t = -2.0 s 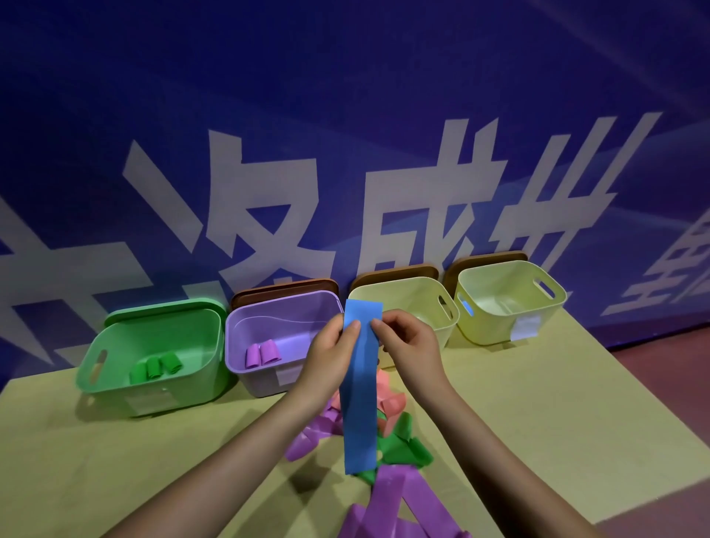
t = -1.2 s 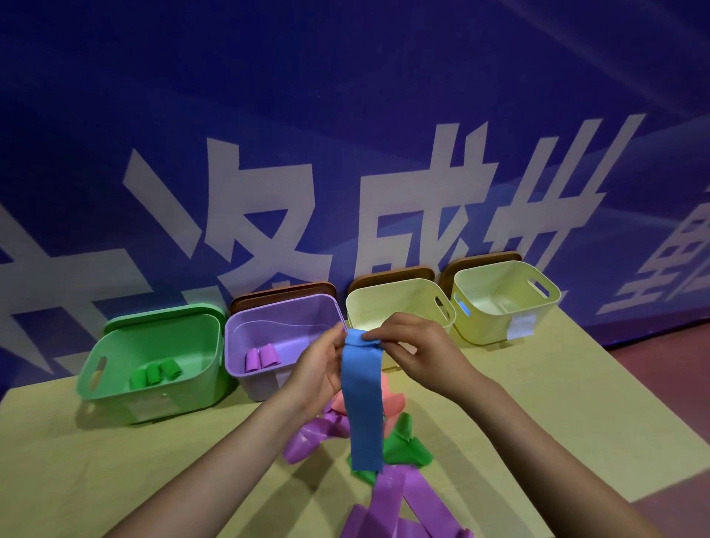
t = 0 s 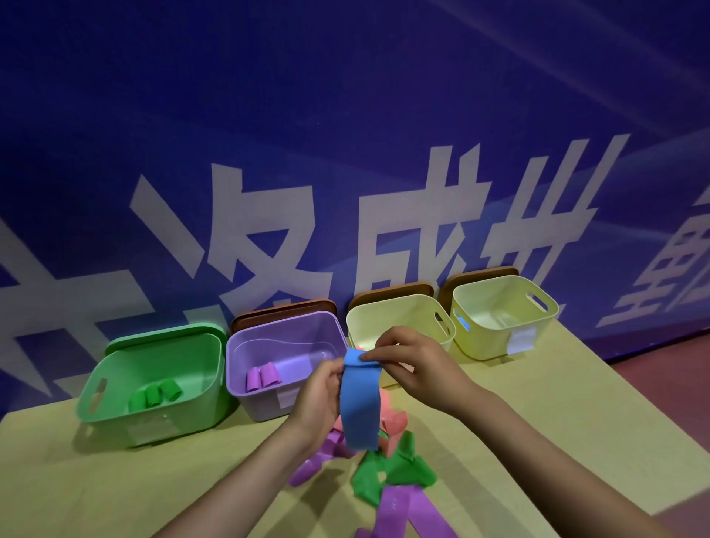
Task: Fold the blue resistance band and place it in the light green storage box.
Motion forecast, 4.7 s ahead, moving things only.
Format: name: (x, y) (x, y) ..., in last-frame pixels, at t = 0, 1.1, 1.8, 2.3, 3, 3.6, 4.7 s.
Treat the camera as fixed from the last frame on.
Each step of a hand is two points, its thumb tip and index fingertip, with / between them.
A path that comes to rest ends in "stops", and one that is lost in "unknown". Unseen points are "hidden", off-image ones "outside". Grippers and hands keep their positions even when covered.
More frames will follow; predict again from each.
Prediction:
blue resistance band: (361, 396) (350, 403) (341, 383) (344, 378) (355, 396) (348, 390) (341, 379)
left hand: (343, 358)/(367, 359) (347, 337)/(361, 347) (331, 333)/(346, 335) (335, 343)/(351, 342) (354, 335)/(355, 351) (344, 336)/(356, 339) (336, 345)/(349, 345)
right hand: (377, 359)/(360, 352) (358, 348)/(352, 353) (354, 336)/(335, 324) (362, 327)/(342, 321) (367, 332)/(369, 353) (353, 339)/(368, 355) (349, 352)/(337, 327)

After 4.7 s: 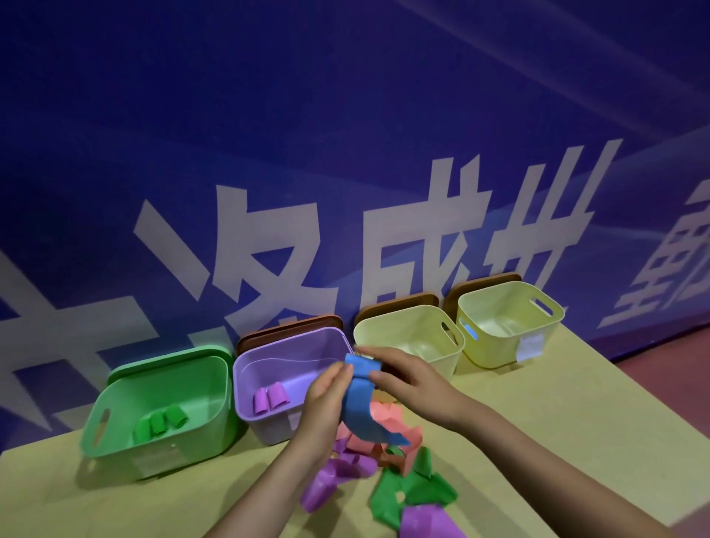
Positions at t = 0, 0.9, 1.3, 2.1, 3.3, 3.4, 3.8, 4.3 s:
blue resistance band: (359, 399) (365, 400) (366, 392) (368, 417) (353, 402) (355, 406) (359, 405) (365, 398)
left hand: (352, 364)/(365, 363) (353, 353)/(366, 360) (358, 343)/(370, 358) (364, 378)/(378, 378) (349, 354)/(361, 367) (345, 354)/(364, 364) (345, 369)/(361, 369) (356, 361)/(367, 362)
right hand: (367, 371)/(352, 345) (365, 354)/(355, 361) (374, 345)/(372, 360) (376, 380)/(365, 365) (363, 365)/(364, 365) (362, 371)/(358, 366) (367, 374)/(356, 358) (369, 366)/(372, 379)

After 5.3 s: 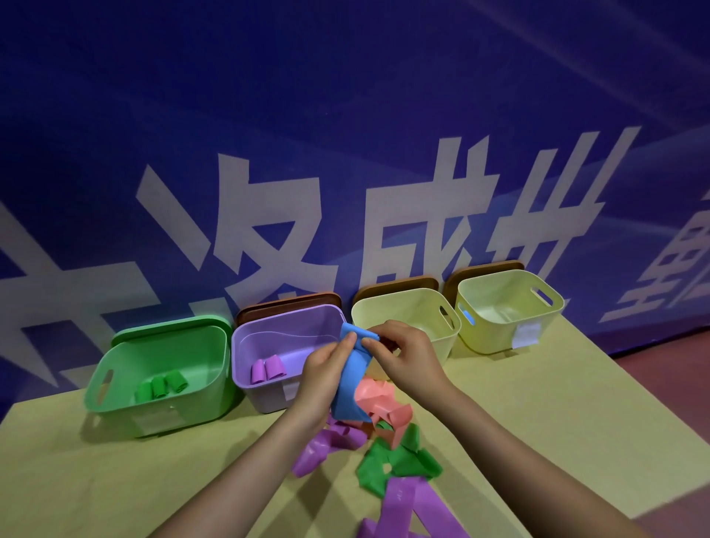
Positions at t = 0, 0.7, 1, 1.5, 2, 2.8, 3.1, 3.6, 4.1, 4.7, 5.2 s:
blue resistance band: (352, 372) (339, 383) (346, 371) (347, 370) (347, 362) (357, 362) (362, 359) (366, 349) (363, 356) (369, 348) (377, 367)
left hand: (354, 333)/(362, 344) (335, 342)/(348, 350) (338, 342)/(350, 343) (338, 344)/(348, 347) (345, 338)/(353, 345) (349, 326)/(363, 337) (357, 337)/(368, 338) (354, 345)/(363, 350) (342, 353)/(360, 355) (363, 354)/(369, 349) (370, 366)/(373, 369)
right hand: (364, 338)/(358, 337) (353, 350)/(338, 344) (355, 343)/(345, 331) (351, 349)/(346, 351) (357, 342)/(353, 341) (371, 348)/(354, 329) (371, 343)/(364, 332) (373, 337)/(369, 337) (377, 353)/(363, 337) (378, 344)/(367, 358) (380, 359)/(385, 374)

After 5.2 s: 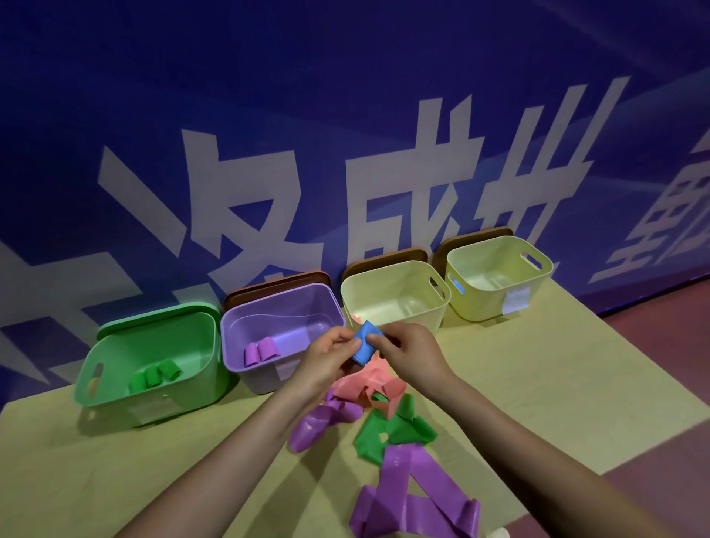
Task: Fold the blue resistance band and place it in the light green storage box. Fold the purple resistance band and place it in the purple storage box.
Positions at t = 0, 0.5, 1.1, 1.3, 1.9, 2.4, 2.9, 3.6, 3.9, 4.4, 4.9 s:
blue resistance band: (366, 342) (409, 331) (484, 286) (499, 278) (493, 257) (472, 281) stops
left hand: (359, 341)/(362, 344) (397, 332)/(406, 332) (473, 285)/(477, 278) (491, 278)/(492, 271) (476, 260)/(467, 255) (452, 268)/(445, 262) (451, 268)/(444, 262) (454, 263)/(446, 263) (455, 263)/(455, 259) (367, 352)/(375, 344) (373, 454)/(376, 461)
right hand: (368, 334)/(375, 349) (409, 322)/(421, 338) (485, 287)/(488, 288) (499, 278)/(512, 291) (491, 259)/(509, 262) (472, 275)/(478, 283) (467, 283)/(470, 281) (473, 271)/(480, 276) (478, 251)/(475, 257) (417, 348)/(412, 359) (415, 449)/(422, 464)

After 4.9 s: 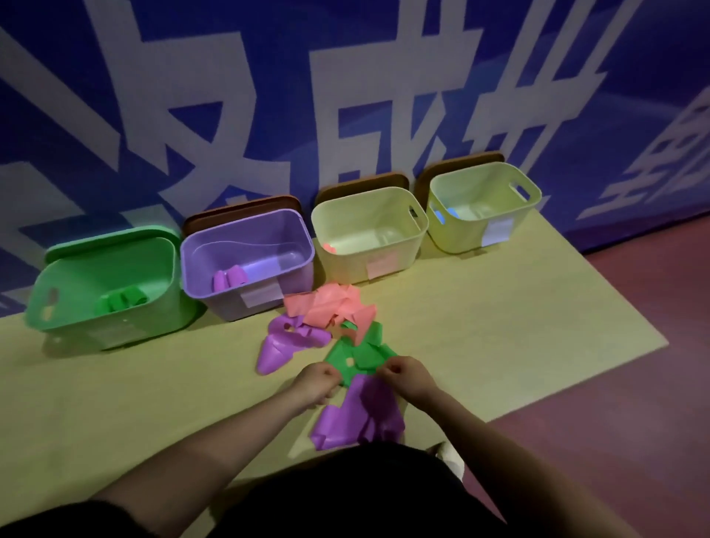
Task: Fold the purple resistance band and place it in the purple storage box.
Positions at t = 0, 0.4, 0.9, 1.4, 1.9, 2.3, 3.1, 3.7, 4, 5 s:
purple resistance band: (361, 415) (368, 425) (374, 393) (360, 302) (392, 252) (385, 214) (384, 253) (374, 266) (347, 280) (310, 304)
left hand: (338, 376)/(340, 383) (364, 390)/(355, 386) (357, 338)/(362, 352) (359, 283)/(362, 289) (369, 209)/(382, 200) (402, 151)/(412, 140) (368, 181)/(384, 182) (354, 231)/(370, 243) (313, 263)/(325, 252) (237, 310)/(252, 298)
right hand: (379, 373)/(384, 386) (384, 391)/(387, 386) (396, 355)/(403, 367) (402, 253)/(396, 252) (422, 225)/(420, 226) (420, 161)/(419, 155) (389, 171)/(388, 192) (380, 293)/(388, 299) (370, 309)/(370, 311) (359, 346)/(357, 342)

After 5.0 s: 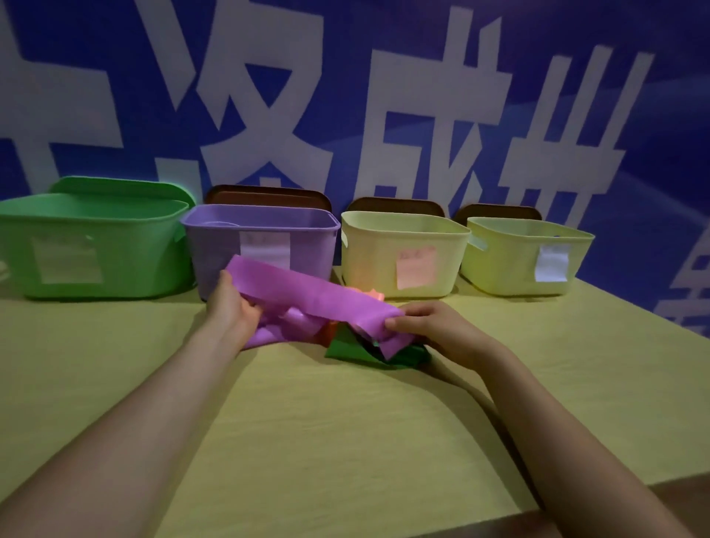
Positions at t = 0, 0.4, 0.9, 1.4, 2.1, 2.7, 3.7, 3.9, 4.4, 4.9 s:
purple resistance band: (319, 298) (318, 293) (324, 301) (325, 306) (395, 307) (410, 329) (410, 380) (406, 386) (401, 374) (399, 382)
left hand: (230, 265)/(253, 261) (238, 254)/(251, 245) (235, 277)/(248, 260) (275, 244)/(302, 243) (395, 315)/(403, 321) (416, 333)/(428, 325) (398, 382)/(371, 392) (384, 340)/(359, 374) (380, 299)/(385, 319) (359, 298)/(371, 302)
right hand: (384, 324)/(380, 329) (398, 298)/(393, 313) (402, 298)/(408, 303) (401, 291)/(397, 279) (413, 270)/(411, 273) (470, 288)/(468, 295) (456, 295)/(452, 301) (430, 293)/(428, 300) (399, 281)/(395, 289) (392, 294)/(382, 286)

